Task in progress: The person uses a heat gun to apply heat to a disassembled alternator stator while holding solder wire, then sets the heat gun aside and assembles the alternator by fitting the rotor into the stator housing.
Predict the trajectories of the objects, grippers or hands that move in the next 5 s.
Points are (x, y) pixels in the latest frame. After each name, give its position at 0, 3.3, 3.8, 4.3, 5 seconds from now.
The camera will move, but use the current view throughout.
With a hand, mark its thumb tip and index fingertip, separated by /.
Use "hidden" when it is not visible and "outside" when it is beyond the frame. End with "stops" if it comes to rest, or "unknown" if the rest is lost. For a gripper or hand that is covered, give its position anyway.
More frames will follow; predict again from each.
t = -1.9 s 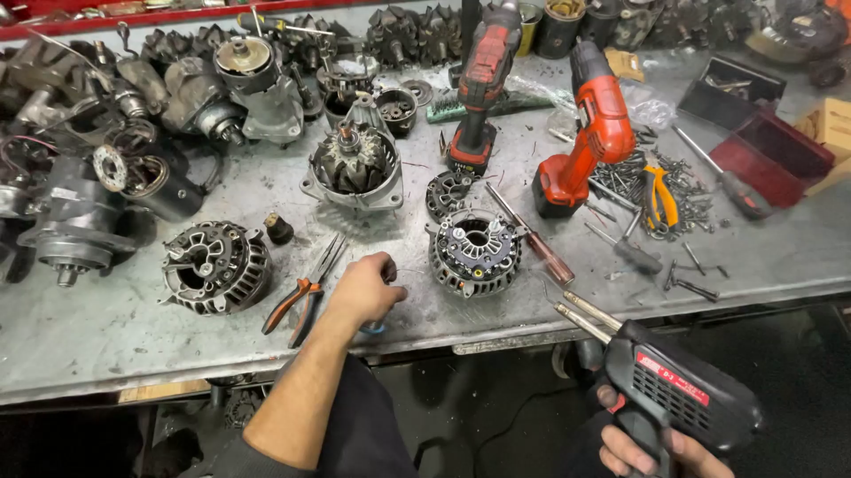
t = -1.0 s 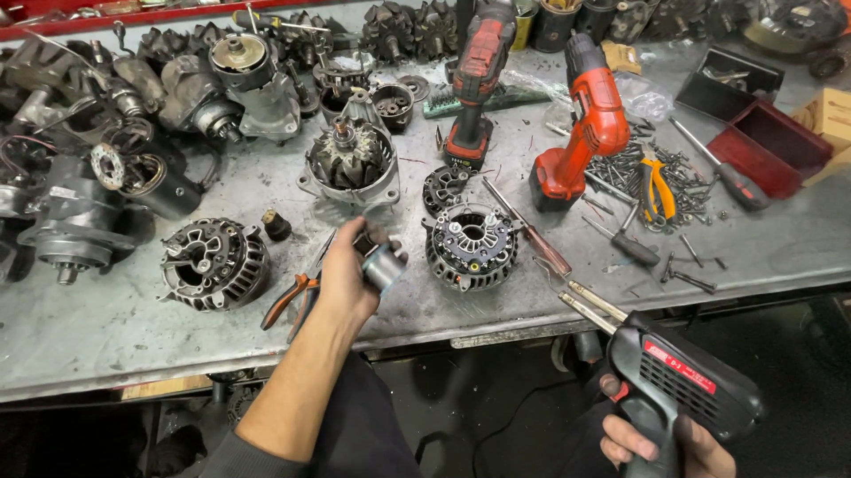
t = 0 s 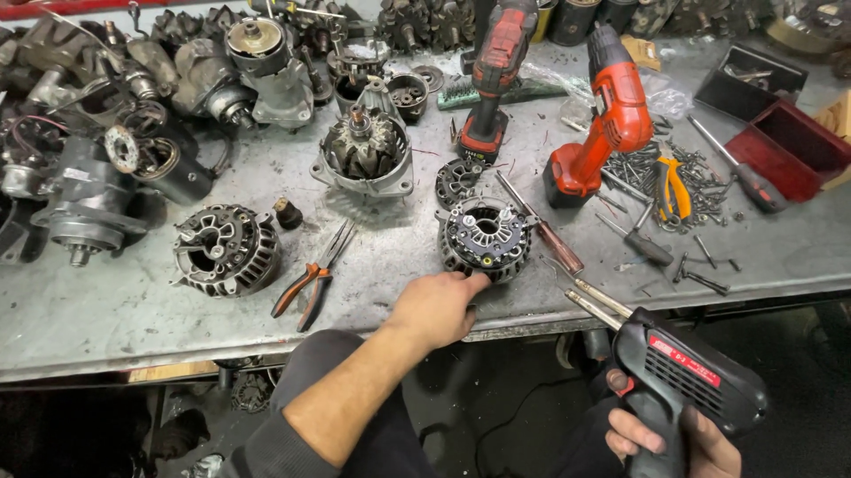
black soldering gun with red label: (674, 373) hidden hidden hidden (613, 368)
left hand: (468, 316)/(481, 285) (430, 304)/(441, 258) (431, 308)/(446, 261) stops

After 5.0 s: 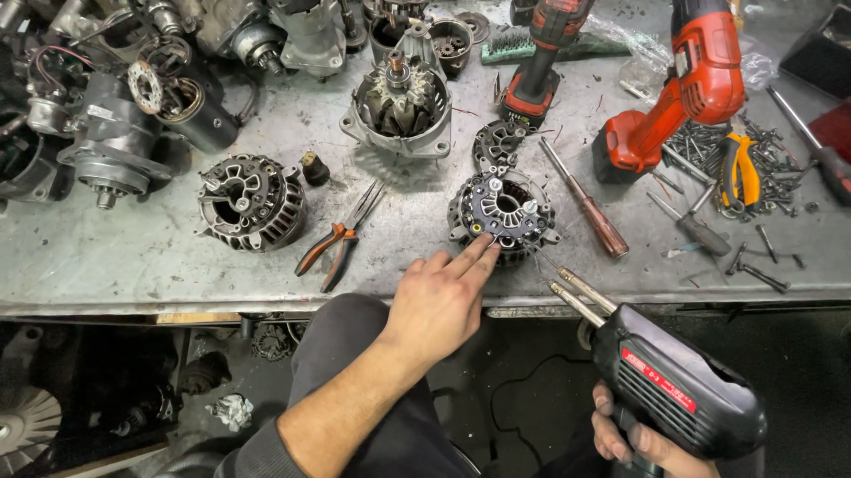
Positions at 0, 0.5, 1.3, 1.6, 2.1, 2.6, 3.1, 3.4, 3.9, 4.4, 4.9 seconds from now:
right hand: (630, 436)/(624, 347) (637, 439)/(625, 347) (644, 437)/(624, 349) (642, 438)/(620, 353) (641, 436)/(621, 352) (639, 441)/(618, 354) (637, 442)/(618, 355) (636, 441)/(618, 353) (642, 440)/(622, 354) (647, 448)/(624, 357) (648, 449)/(625, 357)

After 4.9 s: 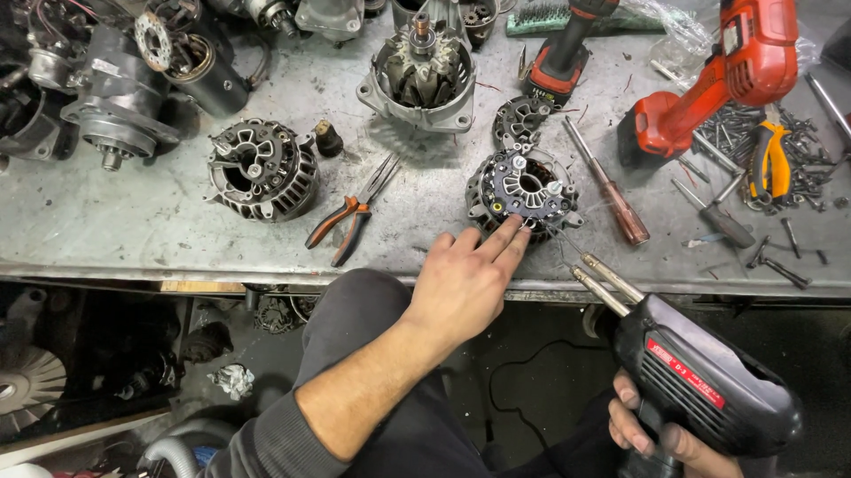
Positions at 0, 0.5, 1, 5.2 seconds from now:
left hand: (484, 278)/(521, 229) (483, 280)/(521, 229) (484, 279)/(520, 230) (494, 243)/(483, 185)

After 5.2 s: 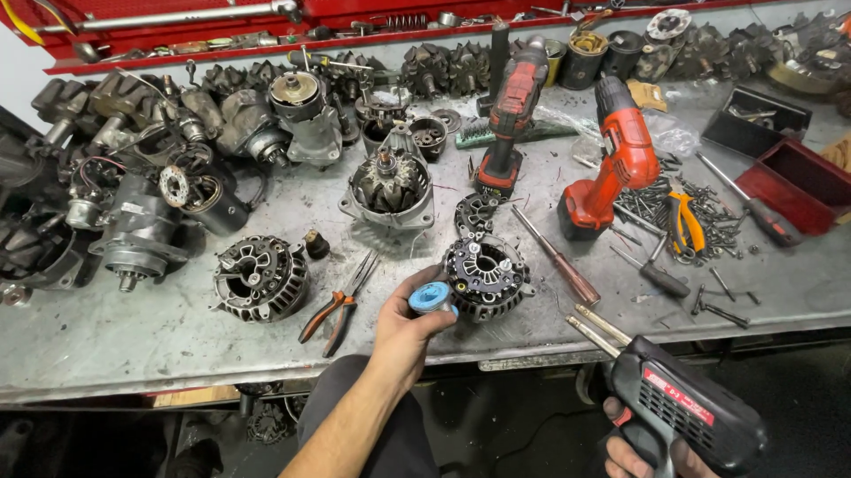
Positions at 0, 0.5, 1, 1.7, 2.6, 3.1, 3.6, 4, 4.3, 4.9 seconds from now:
black soldering gun with red label: hidden hidden (680, 404) (671, 396) (696, 407) (690, 411) (685, 416) (677, 416) (665, 416) (650, 406)
blue spool of solder wire: (432, 301) (431, 320) (438, 325) (427, 317) (449, 324) (461, 327) (466, 331) (476, 340) stops
left hand: (452, 317)/(438, 270) (427, 289)/(426, 270) (439, 309)/(445, 278) (446, 291)/(430, 297) (451, 279)/(434, 244) (466, 282)/(471, 302) (470, 288)/(480, 308) (475, 301)/(477, 298) (472, 300)/(482, 292) (473, 313)/(481, 297)

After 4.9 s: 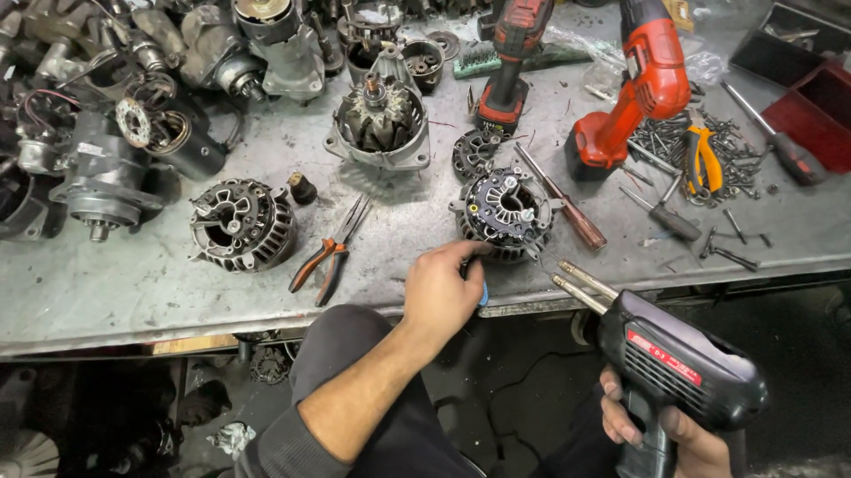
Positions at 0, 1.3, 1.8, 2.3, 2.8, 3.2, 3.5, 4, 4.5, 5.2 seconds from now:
left hand: (475, 264)/(485, 247) (485, 273)/(492, 250) (484, 276)/(492, 252) stops
right hand: (674, 417)/(629, 340) (671, 413)/(626, 343) (672, 415)/(621, 347) (668, 413)/(616, 346) (666, 415)/(614, 347) (667, 412)/(613, 351) (670, 415)/(622, 342) stops

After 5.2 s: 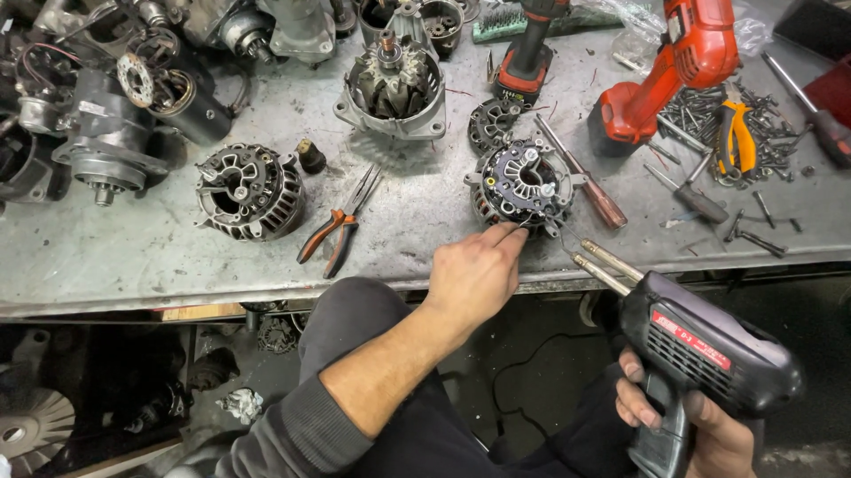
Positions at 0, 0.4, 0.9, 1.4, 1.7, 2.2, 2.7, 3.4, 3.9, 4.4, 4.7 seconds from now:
black soldering gun with red label: (694, 344) (693, 343) (692, 344) (697, 344) (692, 343) (692, 345) (693, 344) (695, 345) (696, 346) (741, 361) (756, 353)
left hand: (508, 260)/(519, 233) (509, 260)/(521, 233) (509, 259)/(519, 234) (508, 257)/(518, 234) (509, 258)/(519, 236) (510, 257)/(520, 234) (511, 257)/(522, 235) (510, 257)/(521, 233) (512, 254)/(521, 233) (511, 254)/(519, 232) (496, 218)/(506, 199)
right hand: (703, 404)/(655, 328) (695, 402)/(651, 327) (696, 405)/(653, 328) (703, 403)/(651, 330) (697, 403)/(649, 327) (695, 400)/(648, 332) (698, 402)/(643, 338) (703, 404)/(649, 335) (700, 405)/(655, 336) (755, 422)/(667, 346) (785, 399)/(690, 348)

